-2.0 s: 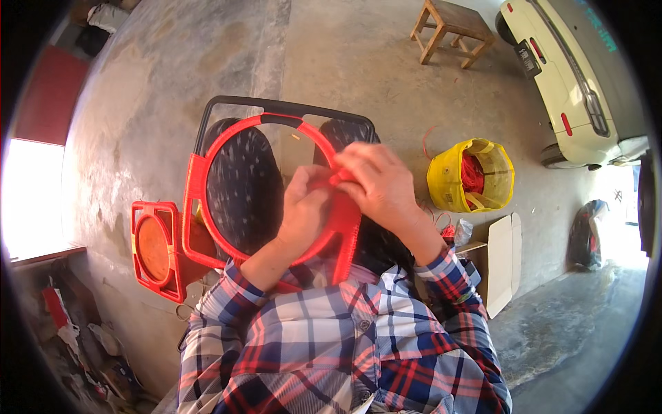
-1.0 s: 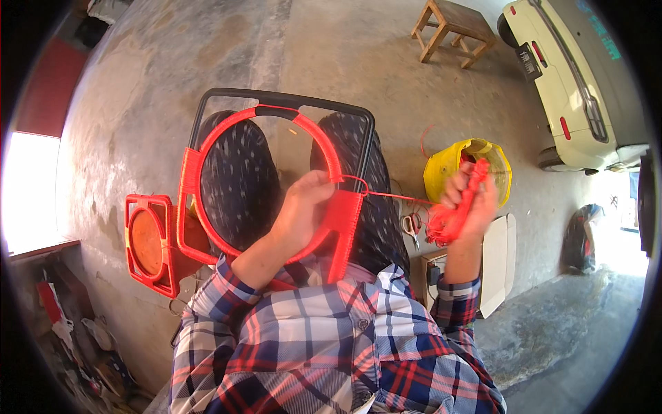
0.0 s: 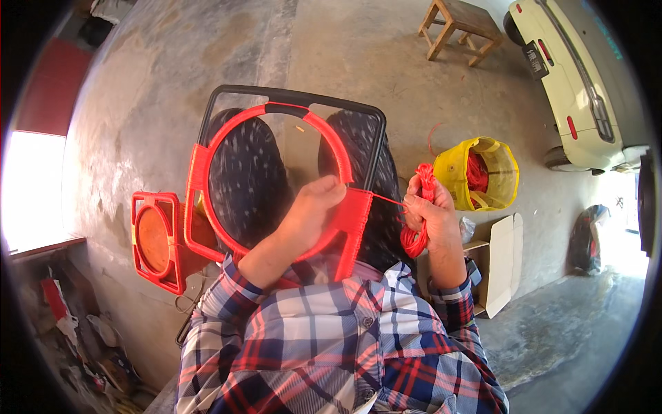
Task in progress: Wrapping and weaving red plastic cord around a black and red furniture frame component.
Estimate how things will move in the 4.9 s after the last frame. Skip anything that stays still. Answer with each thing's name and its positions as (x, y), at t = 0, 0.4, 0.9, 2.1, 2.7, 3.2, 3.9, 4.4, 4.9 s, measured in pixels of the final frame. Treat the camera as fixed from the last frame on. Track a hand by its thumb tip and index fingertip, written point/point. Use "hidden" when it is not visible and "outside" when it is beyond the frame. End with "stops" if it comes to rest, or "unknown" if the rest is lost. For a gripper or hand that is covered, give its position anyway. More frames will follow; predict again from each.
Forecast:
black and red cord-wrapped frame: (280, 182) (292, 162) (289, 180) (267, 210) (280, 206) (285, 205) (291, 206) (294, 212) (300, 209)
bundle of red plastic cord: (419, 210) (429, 201) (370, 271) (298, 232) (306, 222) (307, 227) (312, 233) (309, 248) (322, 242)
left hand: (342, 186)/(351, 190) (349, 193)/(359, 187) (143, 168)/(290, 134) (142, 274)/(259, 167) (153, 260)/(274, 170) (159, 250)/(259, 162) (167, 245)/(278, 172) (168, 252)/(276, 163) (183, 245)/(277, 158)
right hand: (408, 198)/(414, 190) (424, 177)/(425, 174) (348, 283)/(336, 269) (281, 246)/(268, 224) (291, 244)/(280, 221) (288, 246)/(282, 219) (289, 244)/(277, 222) (286, 256)/(285, 230) (296, 247)/(296, 228)

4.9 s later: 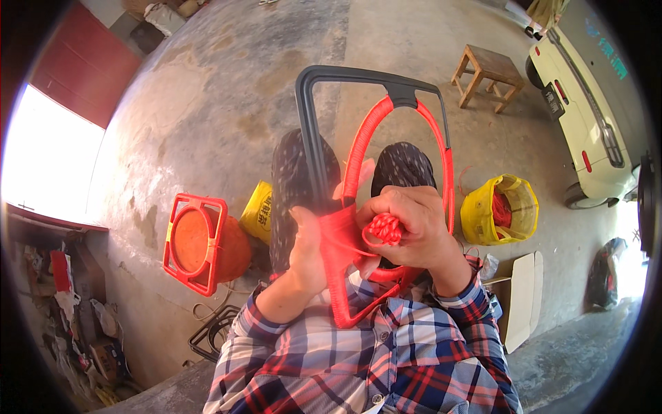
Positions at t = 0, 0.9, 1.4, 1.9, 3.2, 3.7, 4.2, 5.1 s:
black and red cord-wrapped frame: (378, 195) (385, 196) (383, 198) (382, 197) (431, 135) (342, 191) (329, 194) (333, 193)
bundle of red plastic cord: (385, 230) (392, 216) (382, 228) (391, 200) (458, 208) (429, 203) (422, 210) (426, 218)
left hand: (285, 201)/(356, 162) (285, 207)/(367, 167) (293, 208)/(362, 169) (283, 209)/(356, 170) (355, 203)/(401, 101) (387, 216)/(376, 181) (368, 213)/(386, 212) (378, 211)/(393, 211)
right hand: (362, 235)/(368, 214) (370, 224)/(368, 207) (362, 234)/(368, 212) (367, 214)/(369, 210) (460, 187)/(443, 182) (414, 185)/(406, 181) (407, 193)/(401, 190) (415, 198)/(410, 198)

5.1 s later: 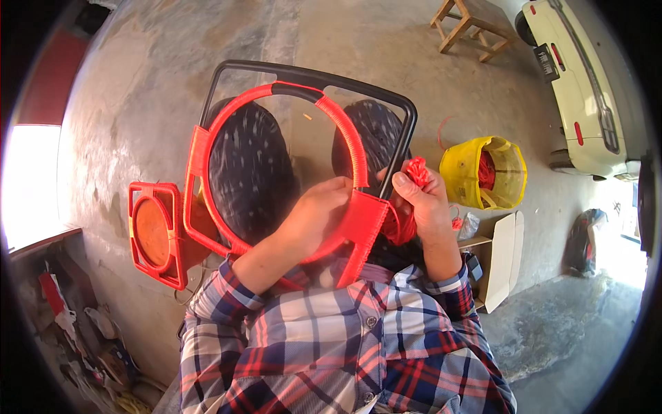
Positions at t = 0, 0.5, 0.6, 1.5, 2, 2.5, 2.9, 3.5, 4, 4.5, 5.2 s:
bundle of red plastic cord: (408, 202) (408, 219) (408, 220) (396, 220) (396, 222) (396, 222) (397, 222) (395, 222) (398, 221) (428, 220) (397, 205)
left hand: (347, 192)/(365, 191) (349, 200)/(363, 198) (348, 204)/(363, 199) (338, 205)/(363, 199) (346, 204)/(359, 205) (346, 206)/(357, 205) (348, 204)/(369, 204) (335, 175)/(366, 194) (356, 185)/(368, 191) (355, 187)/(361, 195) (351, 192)/(362, 185)
right hand: (394, 178)/(387, 175) (390, 212)/(394, 213) (394, 212)/(396, 212) (387, 213)/(382, 206) (388, 214)/(384, 207) (389, 216)/(383, 206) (389, 216)/(382, 206) (387, 212)/(381, 202) (390, 212)/(389, 209) (433, 196)/(430, 202) (383, 227)/(382, 194)

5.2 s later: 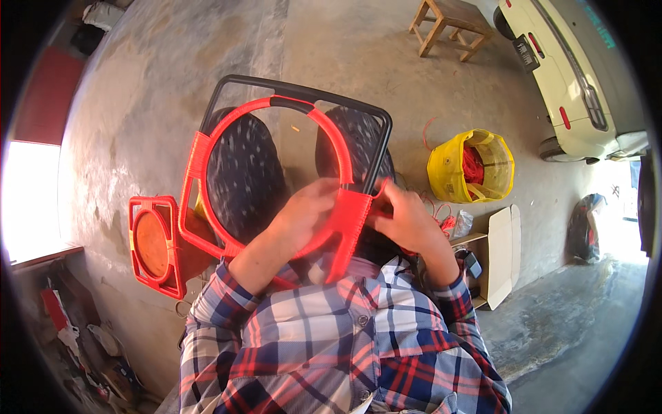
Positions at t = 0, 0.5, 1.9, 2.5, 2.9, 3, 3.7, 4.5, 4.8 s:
bundle of red plastic cord: (381, 199) (338, 191) (484, 202) (422, 209) (417, 206) (417, 206) (416, 202) (331, 148) (328, 162)
left hand: (335, 189)/(346, 182) (322, 180)/(328, 188) (312, 159)/(355, 176) (329, 190)/(352, 182) (331, 183)/(351, 181) (331, 181)/(351, 180) (329, 187)/(346, 181) (330, 190)/(336, 170) (334, 195)/(347, 175)
right hand: (369, 221)/(366, 190) (353, 199)/(351, 163) (476, 187)/(474, 188) (414, 200)/(419, 212) (403, 202)/(408, 212) (404, 202)/(409, 212) (405, 201)/(408, 210) (371, 192)/(376, 179) (379, 194)/(380, 183)

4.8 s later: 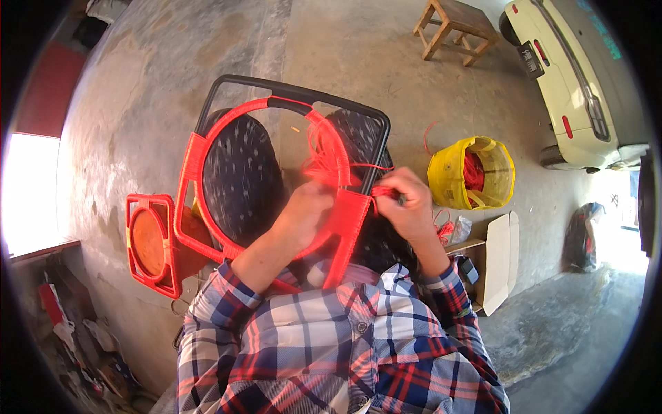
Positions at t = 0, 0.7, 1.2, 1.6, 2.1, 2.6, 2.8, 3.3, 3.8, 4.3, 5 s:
bundle of red plastic cord: (331, 166) (394, 218) (426, 224) (511, 211) (382, 200) (340, 181) (373, 172) (474, 214) (390, 192) stops
left hand: (337, 199)/(350, 179) (341, 196)/(349, 185) (340, 192)/(349, 191) (331, 182)/(351, 183) (337, 193)/(349, 183) (323, 184)/(325, 194) (309, 175)/(316, 184) (328, 177)/(347, 161) (332, 187)/(337, 179) (331, 183)/(336, 180) (333, 179)/(337, 170)
right hand: (382, 199)/(383, 188) (393, 192)/(391, 187) (429, 203)/(437, 194) (537, 189)/(533, 191) (370, 222)/(368, 195) (350, 190)/(353, 154) (377, 179)/(376, 165) (492, 178)/(480, 176) (363, 177)/(370, 179) stops

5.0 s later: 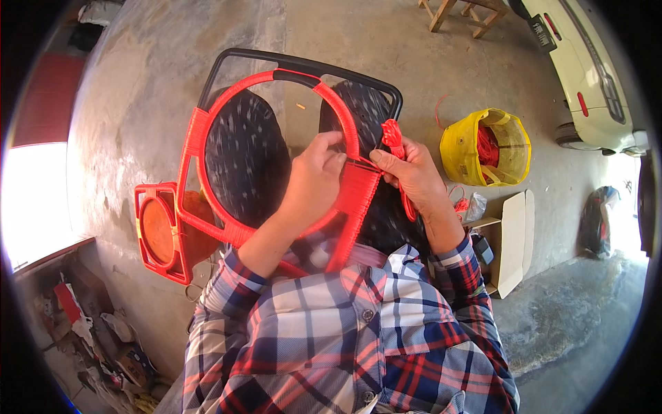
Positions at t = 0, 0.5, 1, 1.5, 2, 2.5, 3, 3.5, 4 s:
bundle of red plastic cord: (399, 166) (408, 178) (410, 179) (417, 180) (429, 193) (441, 169) (372, 131) (333, 135) (484, 189)
left hand: (340, 154)/(344, 144) (344, 161)/(359, 151) (341, 163)/(356, 156) (337, 163)/(351, 156) (338, 163)/(354, 157) (340, 155)/(356, 154) (329, 158)/(334, 143) (349, 173)/(356, 162) (340, 162)/(353, 149)
right hand: (375, 152)/(377, 155) (387, 163)/(390, 171) (393, 163)/(393, 170) (409, 164)/(403, 171) (413, 181)/(416, 196) (433, 156)/(429, 154) (387, 143)/(398, 123) (376, 173)/(378, 164) (520, 161)/(506, 157)

